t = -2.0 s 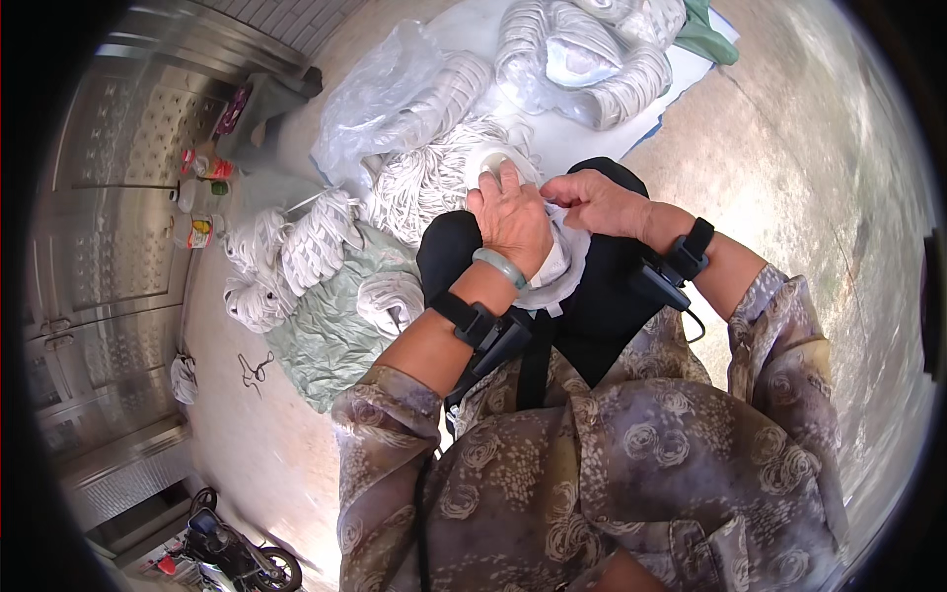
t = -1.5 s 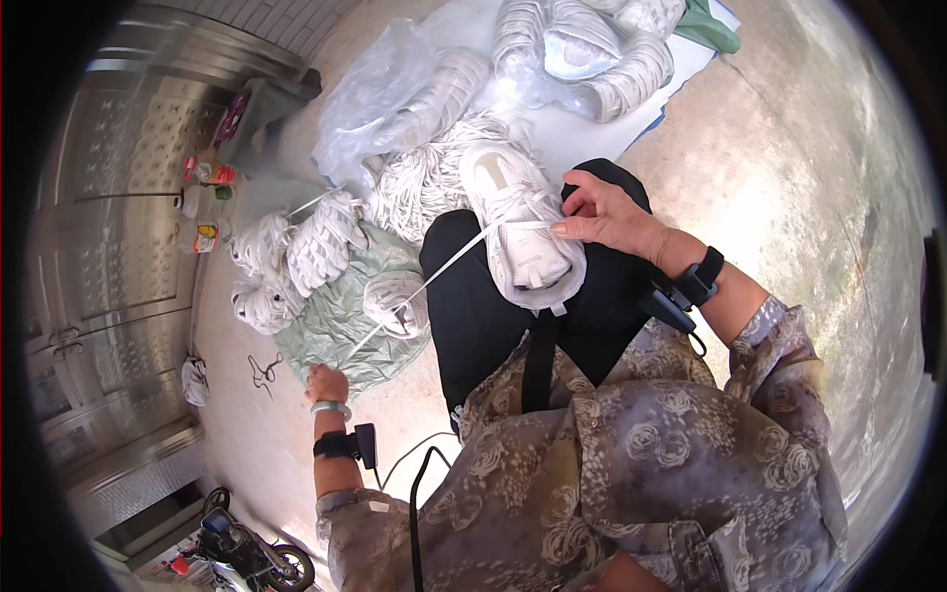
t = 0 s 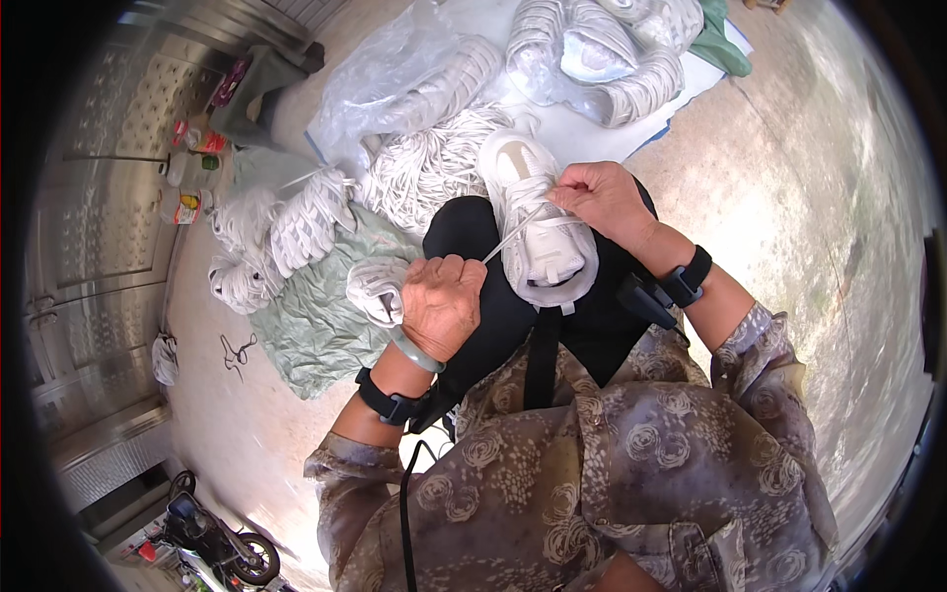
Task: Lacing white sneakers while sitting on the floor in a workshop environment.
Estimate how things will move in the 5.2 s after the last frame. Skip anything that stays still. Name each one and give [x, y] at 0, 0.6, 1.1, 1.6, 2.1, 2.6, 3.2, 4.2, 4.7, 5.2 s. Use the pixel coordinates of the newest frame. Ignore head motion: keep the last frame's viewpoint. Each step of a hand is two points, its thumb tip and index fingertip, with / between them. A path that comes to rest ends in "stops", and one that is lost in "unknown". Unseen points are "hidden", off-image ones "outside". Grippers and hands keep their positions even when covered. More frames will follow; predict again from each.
white shoelace: [525, 223] [524, 220] [514, 224] [524, 213] [526, 210] [534, 214] [549, 209] [539, 199] [528, 199] [532, 204]
left hand: [471, 279]/[470, 282] [429, 300]/[438, 298] [366, 359]/[369, 360] [294, 350]/[293, 350] [214, 405]/[219, 405] [485, 272]/[484, 287] [533, 239]/[537, 244] [537, 217]/[542, 207] [448, 200]/[464, 202] [489, 197]/[488, 201]
right hand: [554, 199]/[561, 199] [547, 194]/[556, 195] [557, 198]/[556, 197] [714, 194]/[714, 188] [893, 208]/[894, 198] [604, 246]/[602, 253] [575, 170]/[578, 195] [566, 189]/[569, 195] [553, 203]/[566, 206] [562, 201]/[577, 207]

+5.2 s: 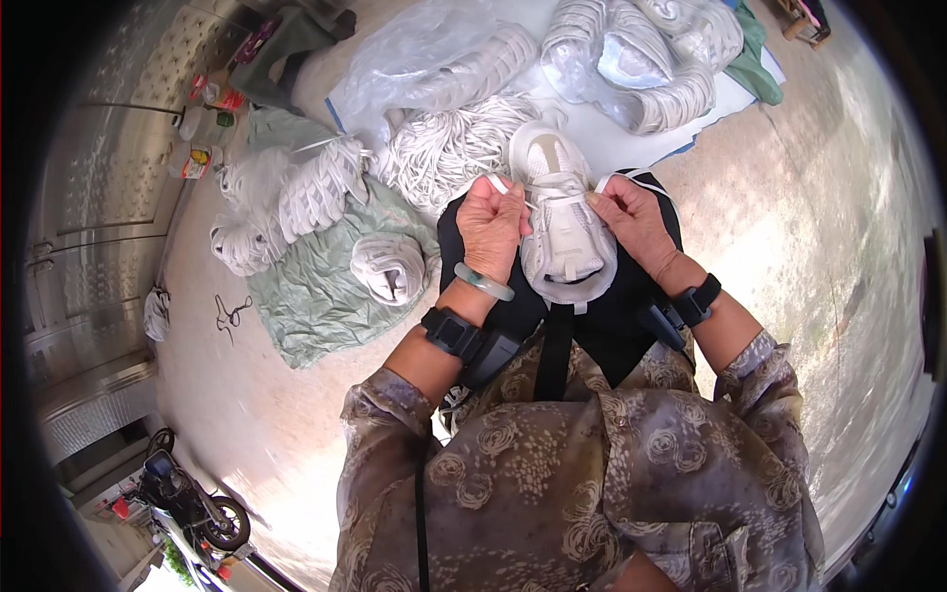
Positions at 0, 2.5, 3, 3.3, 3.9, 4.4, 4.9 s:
white sneaker upper: [562, 213] [577, 233] [583, 233] [586, 237] [554, 218] [562, 216] [565, 214]
white shoelace: [559, 198] [593, 219] [594, 206] [596, 213] [513, 216] [562, 202] [565, 204]
left hand: [519, 185]/[517, 190] [569, 225]/[567, 208] [583, 217]/[572, 216] [585, 209]/[578, 208] [348, 371]/[344, 365] [506, 239]/[520, 218] [524, 242]/[521, 239]
right hand: [589, 200]/[603, 208] [692, 273]/[702, 246] [604, 228]/[595, 201] [602, 228]/[589, 199] [587, 235]/[595, 180] [606, 196]/[614, 203] [619, 241]/[630, 251]

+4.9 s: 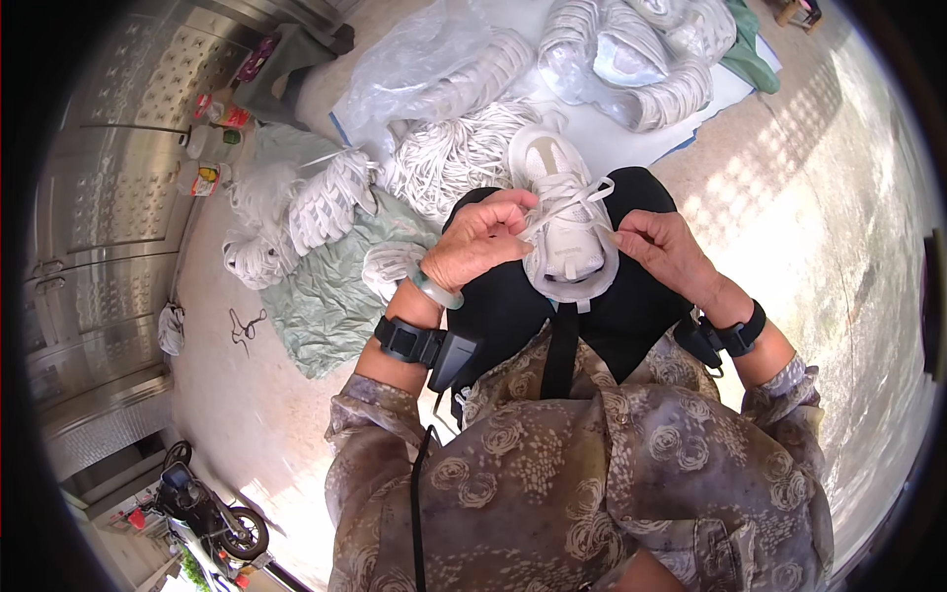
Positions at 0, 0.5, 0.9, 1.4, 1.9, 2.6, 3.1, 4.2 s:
white shoelace: [562, 204] [556, 203] [565, 204] [575, 212] [574, 215] [586, 212] [592, 202] [543, 243]
left hand: [524, 244]/[520, 241] [492, 178]/[496, 177] [510, 167]/[515, 196] [541, 217]/[527, 224] [559, 236]/[534, 240] [571, 240]/[570, 208] [559, 238]/[566, 219] [478, 325]/[491, 315]
right hand: [618, 237]/[630, 247] [613, 250]/[622, 253] [645, 256]/[658, 256] [699, 294]/[703, 290] [598, 181]/[592, 169] [600, 198]/[598, 192] [620, 184]/[614, 178] [588, 221]/[574, 204]

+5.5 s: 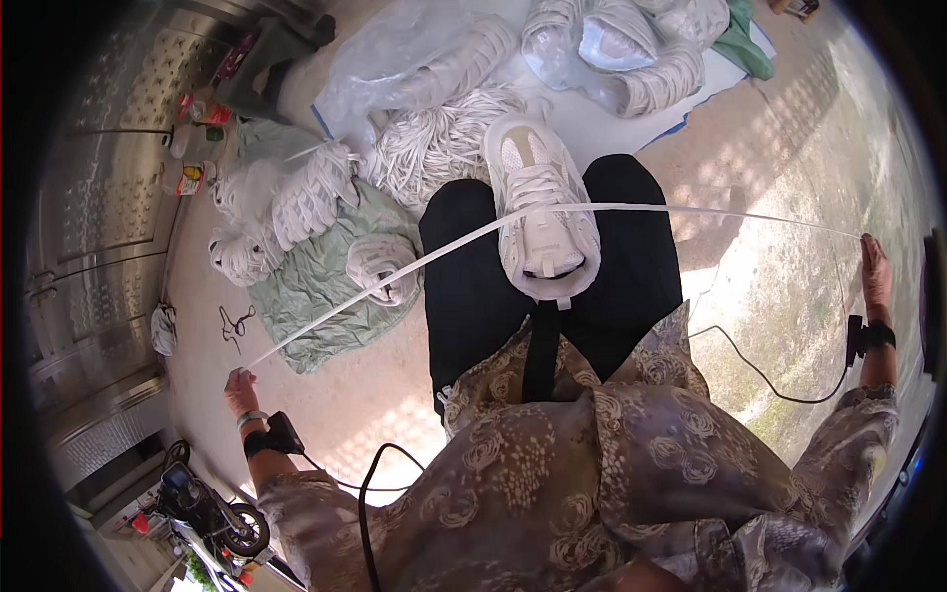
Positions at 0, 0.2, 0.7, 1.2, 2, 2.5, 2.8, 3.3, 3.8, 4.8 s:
left hand: [238, 378]/[242, 375] [239, 358]/[245, 362] [496, 234]/[501, 236] [496, 209]/[499, 220] [549, 232]/[553, 220] [541, 221]/[538, 216] [488, 196]/[497, 199] [501, 205]/[505, 191] [513, 213]/[492, 195] [511, 230]/[509, 209]
right hand: [851, 234]/[852, 225] [875, 243]/[873, 240] [583, 224]/[580, 227] [583, 201]/[584, 202] [573, 188]/[577, 189] [573, 202]/[578, 199] [574, 198]/[588, 199] [582, 204]/[595, 208] [591, 200]/[600, 207] [551, 231]/[547, 223]

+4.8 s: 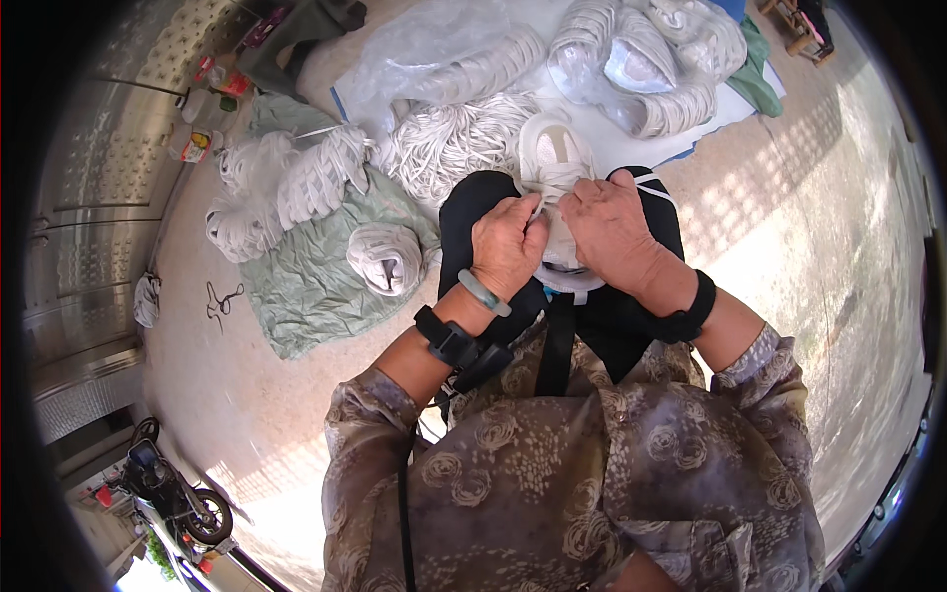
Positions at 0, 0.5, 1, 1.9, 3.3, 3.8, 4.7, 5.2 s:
white sneaker upper: [559, 207] [565, 184] [574, 203] [569, 205] [577, 207] [571, 206] [575, 205] [587, 220]
white shoelace: [550, 194] [602, 193] [598, 193] [604, 190] [588, 199] [584, 209] [582, 214] [600, 213]
left hand: [539, 221]/[539, 201] [620, 242]/[613, 241] [562, 224]/[563, 217] [538, 229]/[538, 220] [553, 213]/[562, 196] [538, 201]/[544, 184] [547, 185]/[552, 180] [578, 210]/[582, 203]
right hand: [578, 227]/[575, 219] [650, 254]/[651, 253] [599, 239]/[607, 225] [588, 234]/[601, 214] [624, 219]/[625, 212] [717, 262]/[716, 255] [770, 272]/[769, 280] [598, 242]/[612, 188]

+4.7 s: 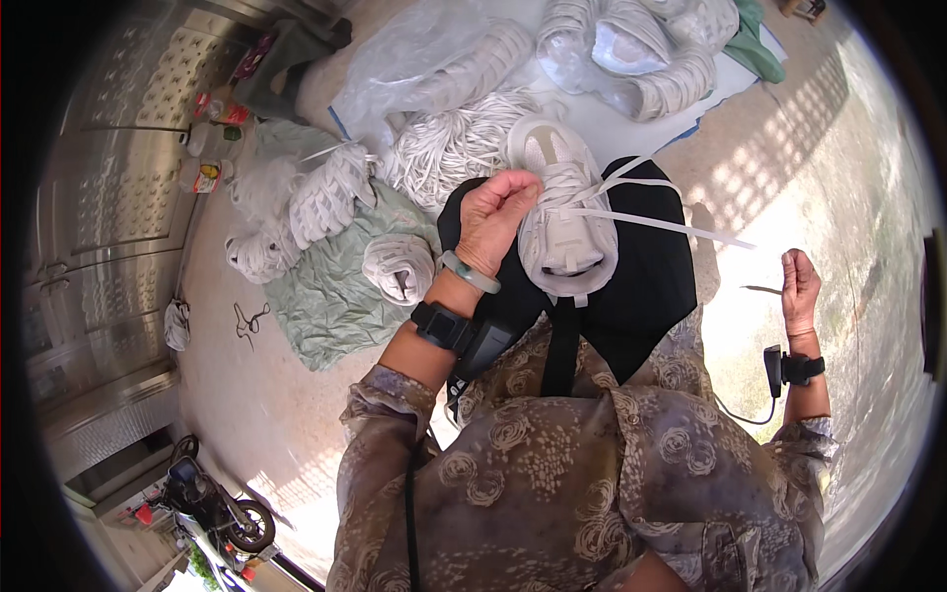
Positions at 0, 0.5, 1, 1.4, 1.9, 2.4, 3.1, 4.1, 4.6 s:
white sneaker upper: [564, 207] [576, 222] [582, 229] [572, 222] [556, 211] [556, 209] [564, 208] [556, 210] [567, 230]
white shoelace: [583, 210] [589, 214] [588, 203] [582, 209] [525, 213] [560, 206] [571, 191] [534, 230] [537, 224]
left hand: [532, 191]/[538, 185] [567, 213]/[570, 205] [578, 216]/[575, 206] [555, 235]/[554, 228] [335, 337]/[328, 332] [540, 230]/[523, 225] [557, 255]/[530, 227] [460, 296]/[461, 292] [494, 240]/[512, 228]
right hand: [783, 254]/[782, 262] [589, 243]/[598, 186] [607, 219]/[592, 195] [608, 228]/[590, 198] [595, 201]/[603, 183] [584, 195]/[587, 194] [589, 188]/[581, 180] [590, 205]/[593, 196] [518, 185]/[531, 232]

